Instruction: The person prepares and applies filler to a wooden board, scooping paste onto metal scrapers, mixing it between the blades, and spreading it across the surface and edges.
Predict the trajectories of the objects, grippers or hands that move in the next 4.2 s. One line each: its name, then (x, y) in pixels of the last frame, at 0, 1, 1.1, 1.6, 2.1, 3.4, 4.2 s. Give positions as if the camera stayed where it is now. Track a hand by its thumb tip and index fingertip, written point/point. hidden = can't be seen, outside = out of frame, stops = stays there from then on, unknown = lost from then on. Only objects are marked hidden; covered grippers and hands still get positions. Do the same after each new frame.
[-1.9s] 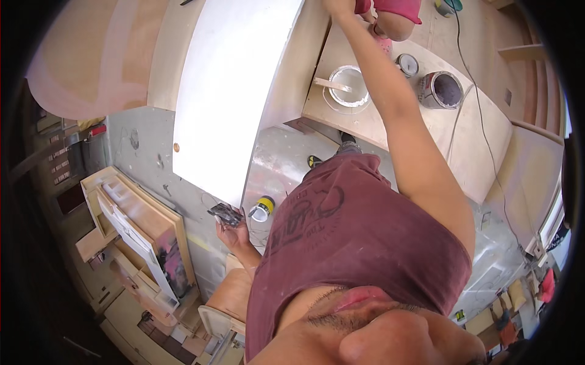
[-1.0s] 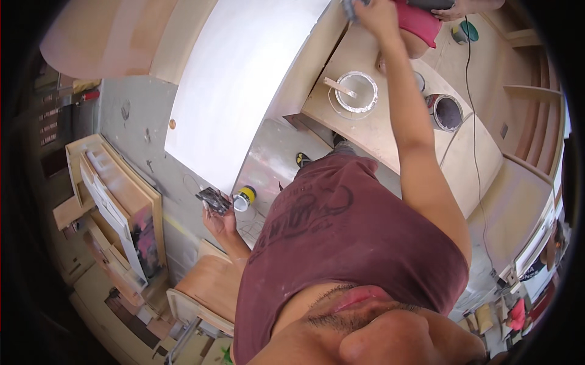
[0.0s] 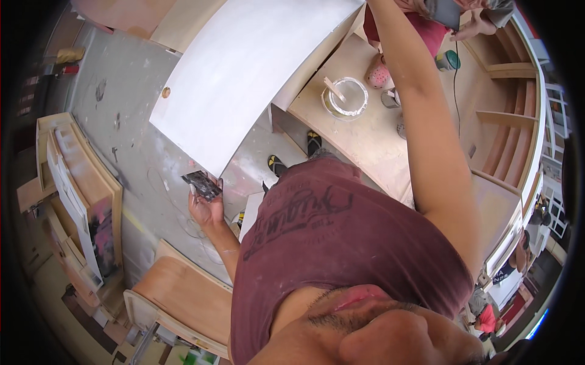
right hand: outside (341, 10)/(341, 9) (317, 33)/(307, 28) (353, 24)/(355, 15) (355, 37)/(355, 30) (347, 26)/(348, 20) (380, 9)/(379, 2)

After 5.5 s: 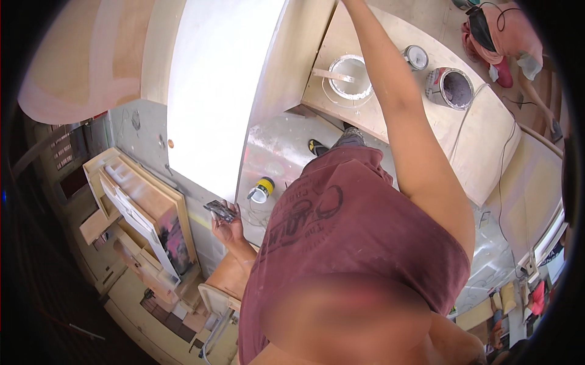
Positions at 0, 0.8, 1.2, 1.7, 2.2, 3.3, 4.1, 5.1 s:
dark metal scraper blade: (220, 211) (221, 206) (225, 200) (227, 195) (243, 204) (232, 192) (220, 202) (209, 202)
mottled gray metal scraper blade: hidden (293, 53) (268, 80) (258, 99) (247, 120) (249, 194) (210, 206) (232, 195)
left hand: (210, 213)/(215, 203) (210, 209)/(215, 197) (213, 202)/(217, 190) (217, 197)/(221, 188) (236, 211)/(235, 204) (223, 196)/(221, 187) (215, 205)/(209, 201) (206, 207)/(199, 202)
right hand: outside (301, 65)/(294, 52) (279, 91)/(272, 77) (293, 28)/(286, 16) (254, 125)/(245, 114) (247, 200)/(243, 185) (215, 220)/(211, 193) (226, 201)/(229, 185)

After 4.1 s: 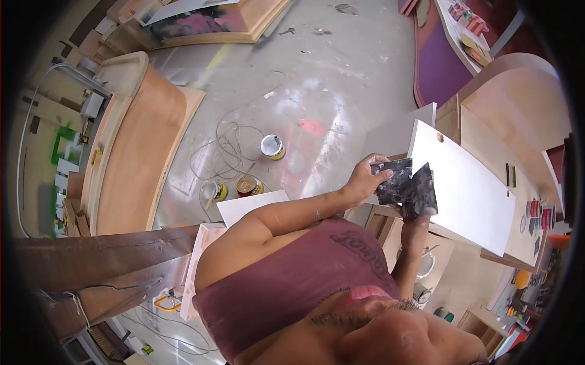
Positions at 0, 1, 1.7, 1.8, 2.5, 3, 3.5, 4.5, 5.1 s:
dark metal scraper blade: (393, 181) (396, 168) (369, 180) (371, 179) (377, 176) (356, 147) (318, 170) (360, 148) (376, 183)
mottled gray metal scraper blade: (421, 193) (422, 215) (441, 189) (439, 187) (403, 182) (403, 182) (377, 154) (397, 293) (413, 253)
left hand: (390, 173)/(388, 161) (386, 158)/(391, 148) (367, 172)/(363, 141) (369, 169)/(364, 144) (380, 164)/(379, 163) (345, 133)/(349, 131) (310, 151)/(315, 150) (369, 142)/(377, 150) (383, 173)/(389, 179)
right hand: (428, 210)/(418, 186) (423, 211)/(426, 210) (443, 189)/(448, 183) (441, 189)/(446, 183) (404, 185)/(409, 173) (413, 175)/(414, 173) (377, 152)/(387, 150) (402, 292)/(404, 294) (413, 258)/(411, 256)

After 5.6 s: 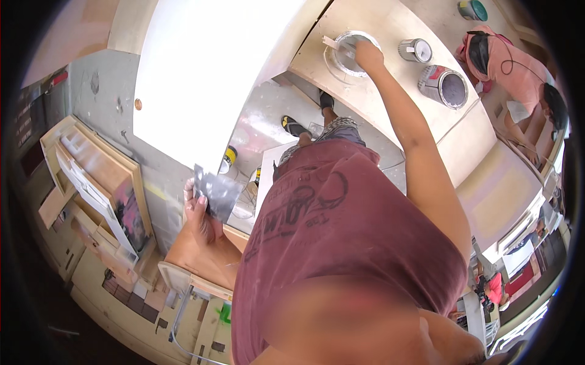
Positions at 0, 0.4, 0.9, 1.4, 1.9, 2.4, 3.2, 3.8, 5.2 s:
dark metal scraper blade: (216, 193) (287, 124) (388, 55) (379, 55) (355, 62) (314, 92) (158, 170) (135, 145) (135, 63)
mottled gray metal scraper blade: (352, 46) (386, 50) (431, 69) (414, 62) (419, 72) (372, 104) (179, 120) (140, 107) (138, 56)
left hand: (198, 195)/(195, 181) (264, 125)/(265, 113) (373, 50)/(375, 43) (365, 52)/(361, 32) (339, 63)/(331, 43) (296, 94)/(289, 72) (159, 177)/(152, 168) (132, 156)/(129, 146) (120, 57)/(130, 49)
right hand: (357, 52)/(357, 49) (394, 60)/(392, 50) (436, 86)/(439, 69) (422, 85)/(417, 64) (414, 92)/(417, 73) (372, 121)/(371, 95) (176, 127)/(171, 104) (133, 112)/(135, 91) (127, 71)/(150, 42)

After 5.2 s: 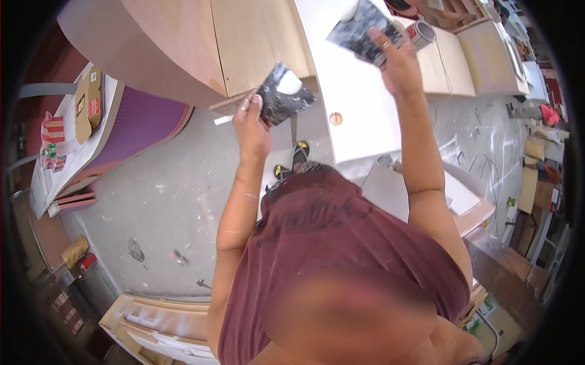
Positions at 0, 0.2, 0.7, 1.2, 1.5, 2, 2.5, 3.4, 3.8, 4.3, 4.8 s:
dark metal scraper blade: (283, 94) (268, 45) (271, 32) (278, 31) (277, 31) (273, 31) (271, 30) (273, 36) stops
mottled gray metal scraper blade: (364, 31) outside outside outside outside (321, 25) (321, 59) hidden hidden hidden hidden
left hand: (256, 95)/(262, 87) (240, 47)/(247, 40) (247, 33)/(253, 29) (252, 32)/(260, 28) (253, 32)/(260, 29) (248, 34)/(256, 30) (247, 30)/(254, 28) (248, 36)/(254, 33) stops
right hand: (374, 33)/(373, 20) outside outside outside outside outside (344, 64)/(323, 57) outside outside outside outside

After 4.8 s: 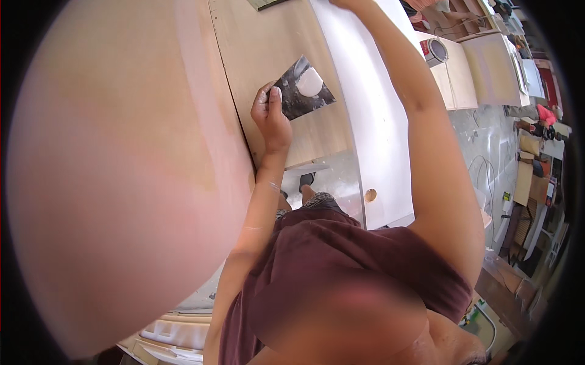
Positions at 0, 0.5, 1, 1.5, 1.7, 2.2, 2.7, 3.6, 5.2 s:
dark metal scraper blade: (303, 89) (294, 90) (303, 89) (305, 87) (303, 86) (299, 89) (306, 84) (299, 89) (288, 77)
mottled gray metal scraper blade: hidden hidden hidden (358, 40) (374, 119) (359, 82) (343, 49) hidden (428, 205)
left hand: (274, 88)/(281, 83) (267, 90)/(273, 84) (275, 88)/(281, 83) (276, 85)/(282, 80) (274, 85)/(282, 81) (270, 87)/(275, 83) (275, 83)/(284, 78) (271, 87)/(275, 83) (269, 78)/(273, 73)
right hand: outside outside outside (379, 46)/(358, 37) (399, 129)/(373, 119) outside (366, 55)/(347, 48) outside (422, 212)/(423, 198)

